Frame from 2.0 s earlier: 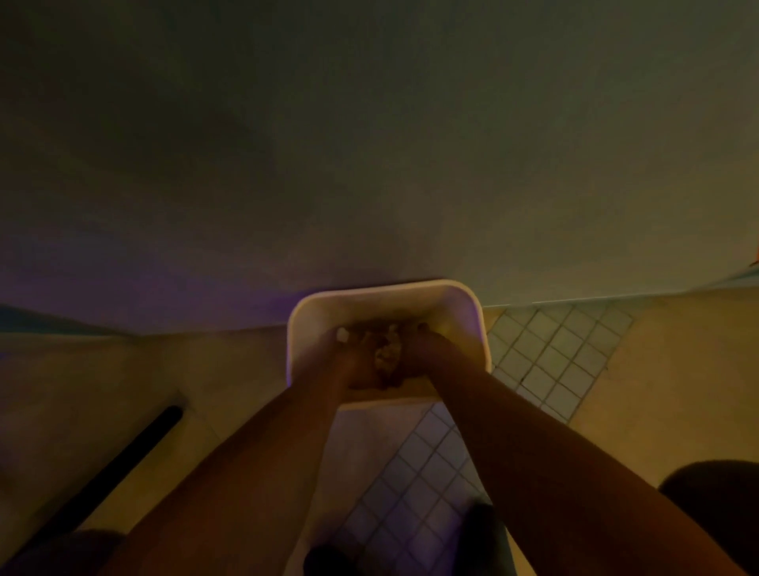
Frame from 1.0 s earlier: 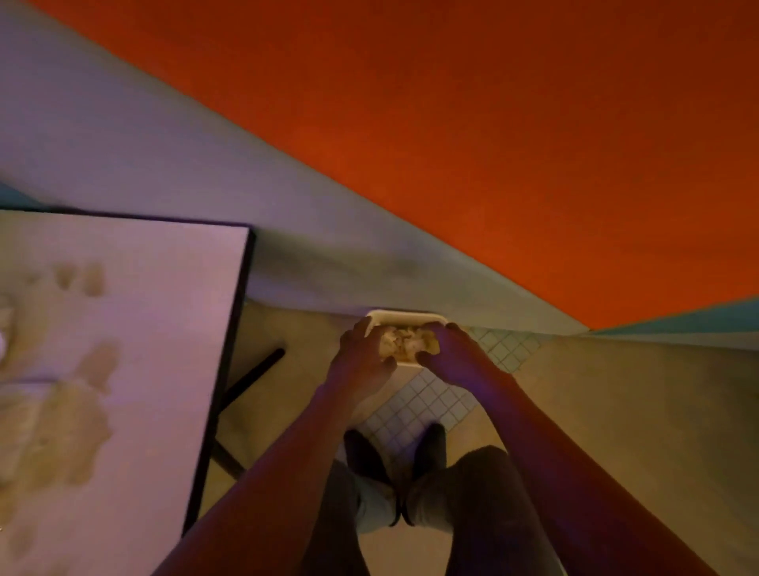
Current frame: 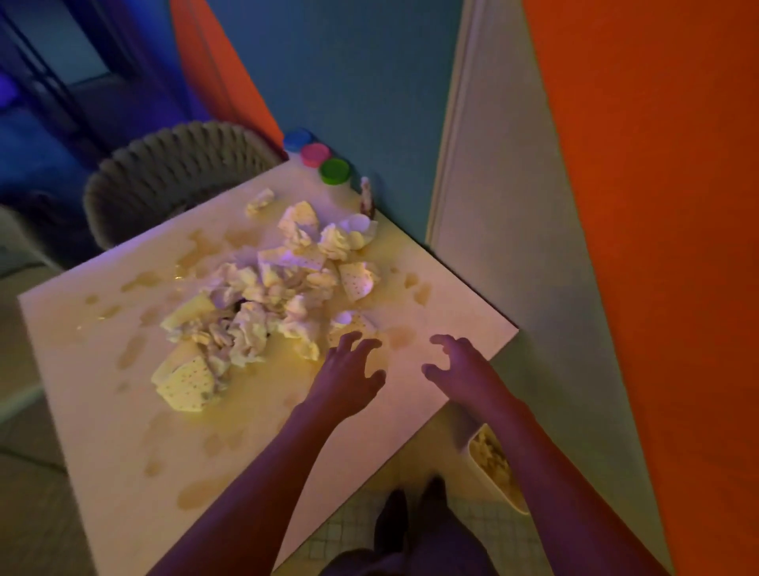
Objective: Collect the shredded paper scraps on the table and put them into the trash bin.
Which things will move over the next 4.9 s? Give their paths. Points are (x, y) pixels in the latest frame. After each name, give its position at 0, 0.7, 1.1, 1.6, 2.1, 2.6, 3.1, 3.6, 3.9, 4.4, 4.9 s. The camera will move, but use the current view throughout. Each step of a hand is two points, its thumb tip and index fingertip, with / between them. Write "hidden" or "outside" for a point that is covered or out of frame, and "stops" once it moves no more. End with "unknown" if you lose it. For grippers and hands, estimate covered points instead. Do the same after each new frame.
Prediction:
small bunch of white paper scraps: (260, 201) (260, 201) (260, 201) (260, 201) (263, 194) (234, 223) (219, 242) (202, 263) (156, 278) (219, 274) (167, 265)
large bunch of shredded white paper: (299, 235) (299, 235) (299, 235) (299, 235) (300, 236) (298, 219) (263, 259) (265, 277) (254, 276) (251, 291) (252, 277)
left hand: (383, 373)/(377, 341) (282, 336)/(266, 310) (255, 297)/(241, 274) (259, 225)/(253, 205) (267, 213)/(267, 196) (234, 219)/(245, 216) (234, 279)/(246, 253) (207, 266)/(209, 260) (168, 273)/(167, 278) (217, 281)/(213, 265) (171, 267)/(168, 268)
right hand: (424, 366)/(430, 339) (318, 302)/(315, 274) (287, 262)/(284, 243) (288, 228)/(287, 213) (298, 236)/(293, 225) (294, 216)/(289, 214) (255, 254)/(260, 255) (259, 278)/(263, 270) (251, 274)/(247, 270) (242, 298)/(248, 272) (242, 280)/(252, 274)

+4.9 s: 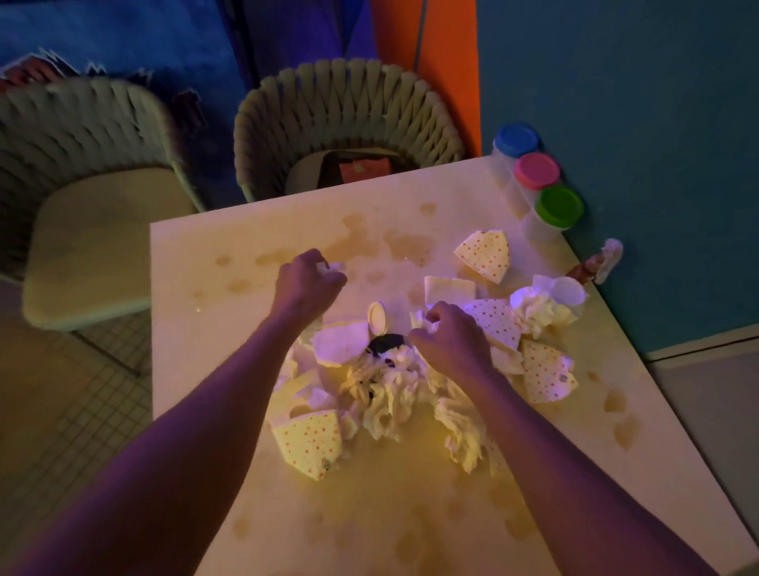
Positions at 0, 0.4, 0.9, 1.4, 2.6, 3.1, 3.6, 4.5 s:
small bunch of white paper scraps: (330, 271) (273, 351) (292, 368) (322, 372) (310, 349) (348, 417) (356, 409) (358, 461)
large bunch of shredded white paper: (423, 324) (393, 359) (389, 374) (395, 384) (437, 390) (440, 391) (450, 392) (458, 401)
left hand: (336, 277)/(330, 276) (273, 354)/(290, 340) (295, 373)/(294, 363) (321, 378)/(333, 378) (305, 353)/(321, 360) (365, 422)/(338, 390) (360, 427)/(351, 406) (366, 474)/(356, 441)
right hand: (416, 332)/(426, 323) (388, 366)/(381, 330) (394, 394)/(401, 363) (399, 389)/(404, 363) (442, 349)/(446, 371) (443, 368)/(448, 363) (464, 377)/(469, 368) (481, 403)/(481, 393)

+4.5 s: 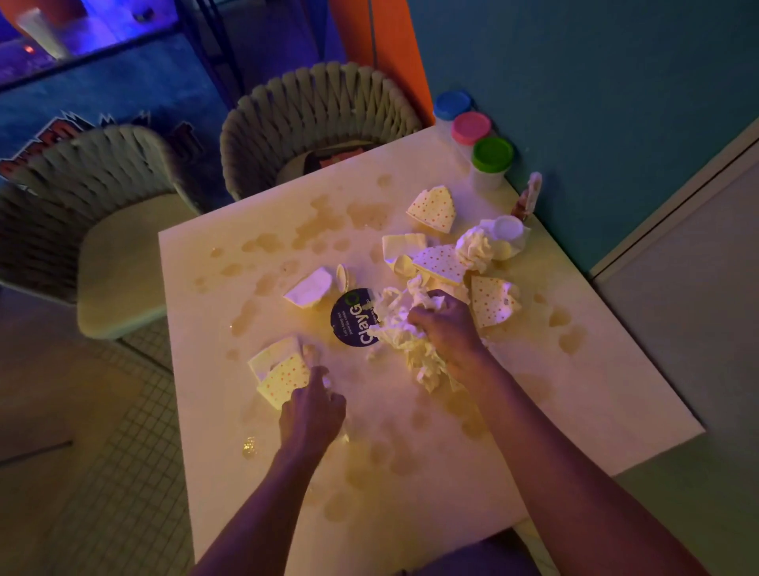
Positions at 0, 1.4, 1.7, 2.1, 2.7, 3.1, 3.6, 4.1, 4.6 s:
small bunch of white paper scraps: (328, 386) (343, 366) (344, 366) (351, 372) (356, 366) (441, 363) (421, 345) (359, 335) (366, 388)
large bunch of shredded white paper: (409, 330) (458, 325) (474, 322) (518, 331) (531, 367) (507, 383) (505, 403) (518, 401) (512, 403)
left hand: (336, 395)/(327, 373) (347, 371)/(331, 362) (351, 375)/(338, 371) (359, 371)/(344, 368) (361, 360)/(350, 359) (450, 370)/(470, 332) (429, 345)/(428, 346) (363, 329)/(357, 326) (373, 377)/(388, 327)
right hand: (410, 318)/(408, 310) (469, 319)/(471, 304) (489, 313)/(486, 305) (523, 318)/(521, 305) (531, 348)/(530, 335) (509, 364)/(509, 348) (502, 380)/(502, 362) (518, 382)/(517, 364) (510, 389)/(509, 370)

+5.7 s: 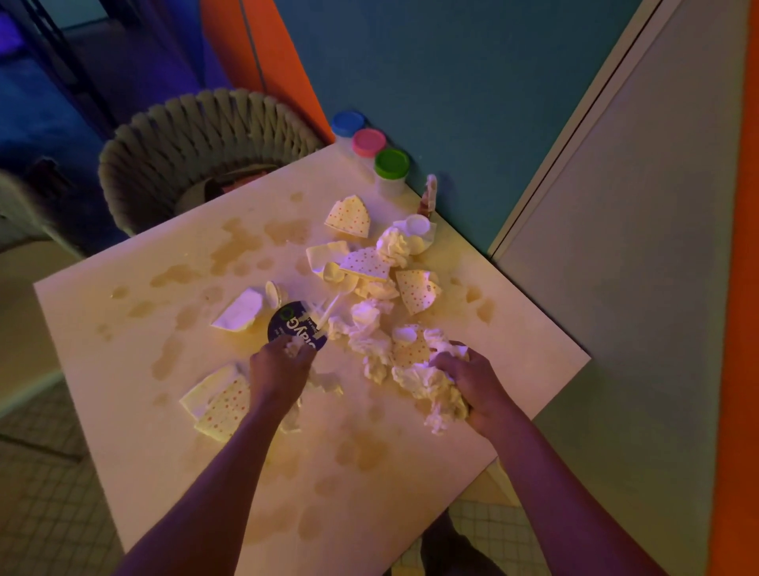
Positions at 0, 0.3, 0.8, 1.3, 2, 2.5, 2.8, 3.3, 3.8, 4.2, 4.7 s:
small bunch of white paper scraps: (298, 349) (323, 337) (635, 425) outside (756, 524) (604, 483) (571, 483) (556, 488) (555, 475) stops
large bunch of shredded white paper: (434, 380) (453, 397) (574, 457) (725, 571) (664, 564) (578, 485) (539, 481) (529, 471) stops
left hand: (308, 346)/(301, 344) (337, 318)/(331, 335) (525, 378)/(514, 387) (691, 484)/(668, 485) (626, 475)/(613, 470) (556, 463)/(550, 459) (534, 457)/(532, 467) (524, 472)/(530, 472) (525, 467)/(526, 468) (550, 496)/(550, 471) (624, 523)/(623, 483)
right hand: (427, 364)/(427, 350) (450, 381)/(449, 366) (567, 431)/(564, 421) (720, 556)/(730, 548) (664, 551)/(667, 545) (572, 481)/(573, 481) (540, 464)/(534, 466) (526, 458)/(524, 465) (534, 469)/(539, 472) (564, 498)/(568, 495) (634, 533)/(640, 515)

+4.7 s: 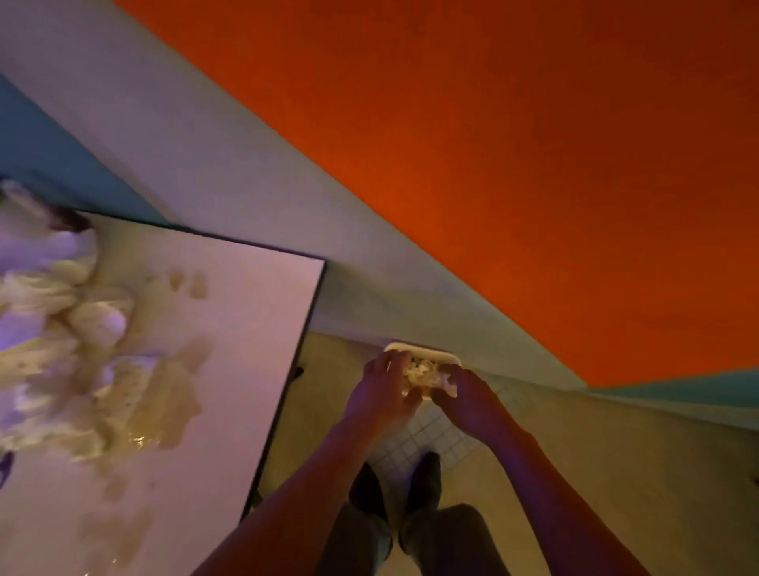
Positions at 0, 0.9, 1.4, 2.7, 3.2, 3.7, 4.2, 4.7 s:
crumpled white paper wad: (38, 292) (38, 292) (38, 292) (40, 286) (59, 285) outside (2, 430) (4, 451)
long clump of white paper scraps: (50, 422) (50, 422) (50, 422) (57, 400) (67, 395) (76, 401) (47, 392) (10, 362)
left hand: (418, 390)/(408, 352) (129, 430)/(106, 398) (25, 450)/outside (38, 301)/(13, 268) (58, 303)/(50, 267) outside outside outside
right hand: (432, 391)/(438, 367) (164, 390)/(169, 353) (34, 392)/(27, 361) outside/(26, 328) (38, 385)/(49, 356) (37, 390)/(48, 362) (6, 379)/(15, 371) (2, 338)/outside

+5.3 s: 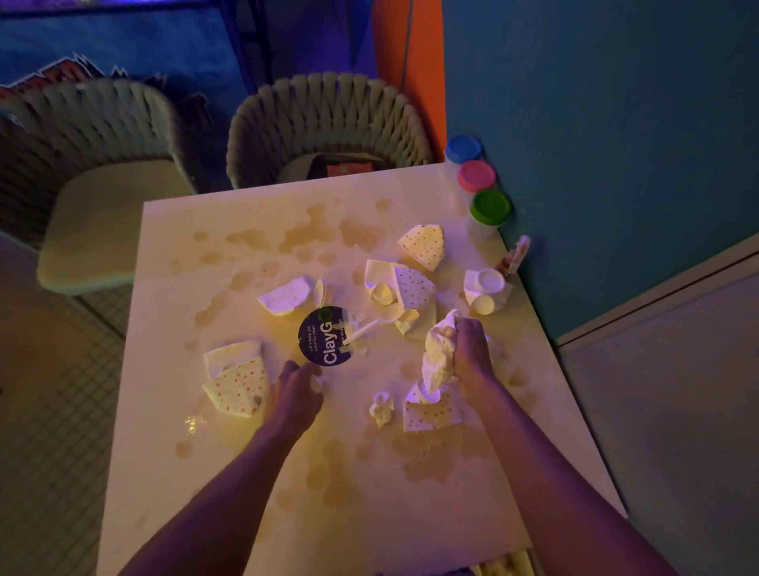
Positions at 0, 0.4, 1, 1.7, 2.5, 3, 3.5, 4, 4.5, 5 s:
crumpled white paper wad: (315, 382) (325, 387) (404, 406) (435, 399) (528, 567) outside outside outside outside outside
long clump of white paper scraps: (440, 353) (440, 368) (472, 376) (493, 390) outside outside outside outside outside outside
left hand: (318, 394)/(320, 373) (322, 398)/(328, 382) (386, 416)/(396, 387) (426, 407)/(428, 397) (511, 551)/(522, 529) outside outside outside outside outside
right hand: (454, 318)/(448, 329) (434, 326)/(436, 332) (477, 345)/(480, 337) (513, 362)/(511, 355) (601, 534)/(572, 544) outside outside outside outside outside

